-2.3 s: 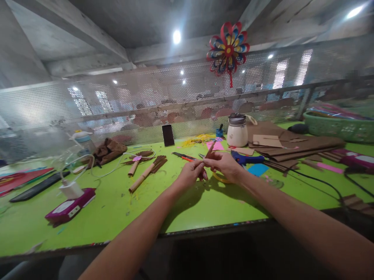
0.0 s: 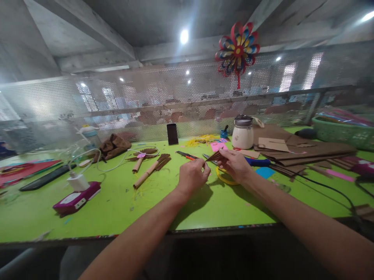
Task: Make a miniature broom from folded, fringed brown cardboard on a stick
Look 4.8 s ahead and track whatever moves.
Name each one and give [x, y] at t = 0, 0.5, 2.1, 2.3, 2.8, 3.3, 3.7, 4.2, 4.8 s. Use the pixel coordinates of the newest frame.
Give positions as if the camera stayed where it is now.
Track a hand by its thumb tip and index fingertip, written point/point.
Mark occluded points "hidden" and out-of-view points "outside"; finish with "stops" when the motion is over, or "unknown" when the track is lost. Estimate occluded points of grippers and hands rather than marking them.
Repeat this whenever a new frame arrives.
small tapered brown cardboard piece: [214, 157] [212, 161] [175, 164] stops
accordion-folded brown cardboard: [163, 161] [163, 161] [166, 161] [165, 160] [203, 135] [210, 144] [208, 153] [210, 155] [207, 156]
left hand: [207, 166]/[206, 170] [202, 163]/[208, 167] [162, 163]/[162, 166] [160, 164]/[160, 165] [192, 146]/[191, 149] [207, 157]/[204, 154] [208, 156]/[206, 160] [207, 155]/[204, 159] [201, 155]/[198, 158]
right hand: [218, 150]/[218, 156] [216, 153]/[217, 159] [209, 168]/[215, 177] [208, 169]/[215, 177] [208, 148]/[209, 156] [207, 152]/[209, 159] [208, 160]/[207, 163] [209, 162]/[208, 162] [208, 163]/[209, 165]

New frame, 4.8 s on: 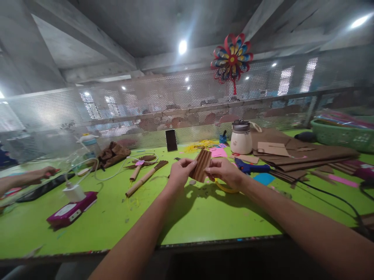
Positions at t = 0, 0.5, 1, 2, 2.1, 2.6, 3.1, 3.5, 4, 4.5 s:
accordion-folded brown cardboard: [201, 166] [200, 170] [198, 175] [199, 167] stops
left hand: [198, 162]/[195, 166] [201, 165]/[199, 167] [198, 163]/[194, 167] [198, 162]/[198, 166] [202, 165]/[202, 169] [202, 163]/[205, 166] [198, 161]/[204, 164] [206, 168]/[206, 168] [206, 170]/[205, 167] [206, 171]/[204, 167]
right hand: [205, 171]/[206, 173] [205, 176]/[206, 178] [204, 181]/[206, 182] [205, 173]/[204, 173] [205, 172]/[203, 173] [206, 170]/[206, 172] [206, 169]/[207, 172] [205, 169]/[208, 173] stops

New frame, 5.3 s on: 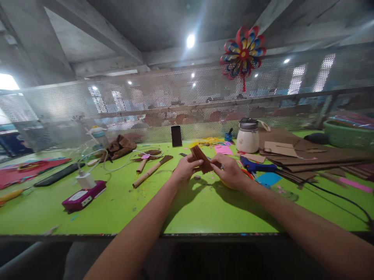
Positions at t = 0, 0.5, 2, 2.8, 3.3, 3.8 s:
accordion-folded brown cardboard: [201, 159] [202, 159] [207, 169] [209, 167] [210, 166] [210, 163]
left hand: [206, 162]/[205, 158] [205, 162]/[203, 159] [208, 167]/[209, 168] [204, 166]/[204, 163] [204, 163]/[206, 162] [203, 162]/[202, 157]
right hand: [212, 165]/[211, 167] [211, 163]/[209, 161] [212, 167]/[213, 171] [216, 163]/[213, 160] [212, 163]/[213, 166] [216, 157]/[219, 161]

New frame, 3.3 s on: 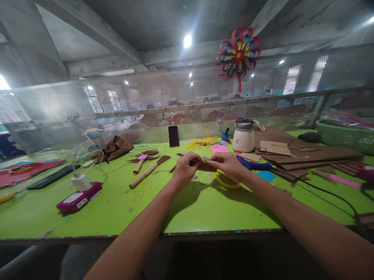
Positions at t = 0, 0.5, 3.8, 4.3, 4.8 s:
small tapered brown cardboard piece: [173, 169] hidden [175, 154] [176, 160] [182, 165]
left hand: [200, 163]/[202, 162] [199, 162]/[199, 158] [172, 164]/[173, 162] [176, 169]/[175, 169] [176, 161]/[175, 163]

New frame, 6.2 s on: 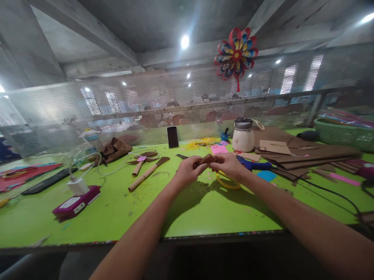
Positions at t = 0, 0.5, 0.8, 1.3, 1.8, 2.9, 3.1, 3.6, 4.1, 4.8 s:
accordion-folded brown cardboard: [206, 161] [207, 161] [212, 162] [213, 163] [213, 159] [209, 161] [210, 161] [211, 158] [210, 165] [210, 173]
left hand: [208, 166]/[207, 163] [202, 162]/[203, 161] [204, 162]/[208, 162] [209, 166]/[212, 166] [209, 165]/[213, 167] [203, 158]/[201, 160] [204, 160]/[203, 159] [206, 163]/[207, 161] [209, 170]/[211, 173] [207, 163]/[207, 168]
right hand: [208, 165]/[208, 166] [207, 166]/[206, 165] [207, 166]/[208, 166] [211, 163]/[211, 160] [214, 158]/[214, 154] [215, 161]/[212, 157] [217, 161]/[211, 155] [219, 155]/[216, 147] [215, 165]/[212, 162] [209, 169]/[210, 170]

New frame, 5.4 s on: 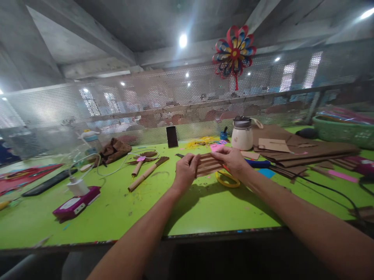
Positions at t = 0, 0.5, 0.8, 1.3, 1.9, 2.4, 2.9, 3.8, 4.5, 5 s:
accordion-folded brown cardboard: [209, 163] [207, 162] [206, 166] [204, 162] [189, 155] [178, 152] [172, 149] [179, 143] stops
scissors with yellow and red handles: [223, 173] [223, 173] [223, 173] [223, 173] [223, 173] [218, 174] [203, 163] [170, 187] stops
left hand: [199, 156]/[198, 164] [199, 156]/[199, 164] [204, 159]/[202, 171] [198, 156]/[197, 166] [182, 151]/[182, 162] [169, 152]/[173, 159] [162, 147]/[167, 155] [167, 145]/[172, 149] stops
right hand: [211, 154]/[215, 156] [206, 156]/[207, 158] [206, 161]/[204, 160] [203, 164]/[204, 156] [221, 154]/[219, 155] [227, 178]/[218, 164] [215, 166]/[210, 159] [189, 177]/[192, 174] [191, 175]/[193, 175] [192, 174]/[194, 176]

